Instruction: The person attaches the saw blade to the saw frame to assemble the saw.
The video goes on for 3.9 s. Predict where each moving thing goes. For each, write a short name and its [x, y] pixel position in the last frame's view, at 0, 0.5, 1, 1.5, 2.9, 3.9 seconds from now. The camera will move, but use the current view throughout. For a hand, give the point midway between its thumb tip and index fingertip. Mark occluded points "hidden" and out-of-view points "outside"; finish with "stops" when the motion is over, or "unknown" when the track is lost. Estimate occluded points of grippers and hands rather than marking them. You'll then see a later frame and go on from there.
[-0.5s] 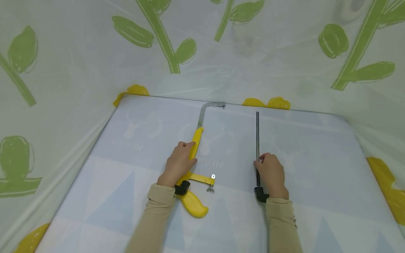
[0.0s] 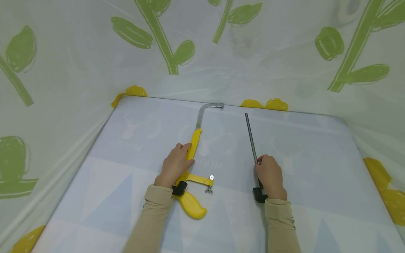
thin metal saw blade: [254, 150] [243, 149] [241, 148] [246, 133] [227, 141] [223, 141]
right hand: [257, 164] [257, 165] [252, 164] [248, 151] [227, 152] [224, 150]

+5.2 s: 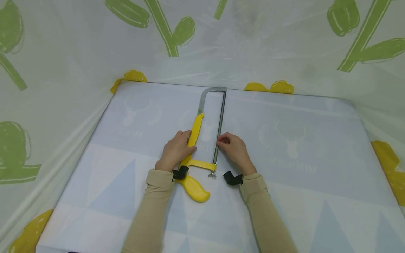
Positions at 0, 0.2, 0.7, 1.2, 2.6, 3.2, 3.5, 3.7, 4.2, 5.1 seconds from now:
left hand: [192, 140] [192, 140] [192, 140] [198, 141] [208, 170] stops
right hand: [216, 142] [216, 142] [216, 143] [218, 140] [220, 166] [215, 180] [216, 181] [216, 181] [214, 183] [213, 183]

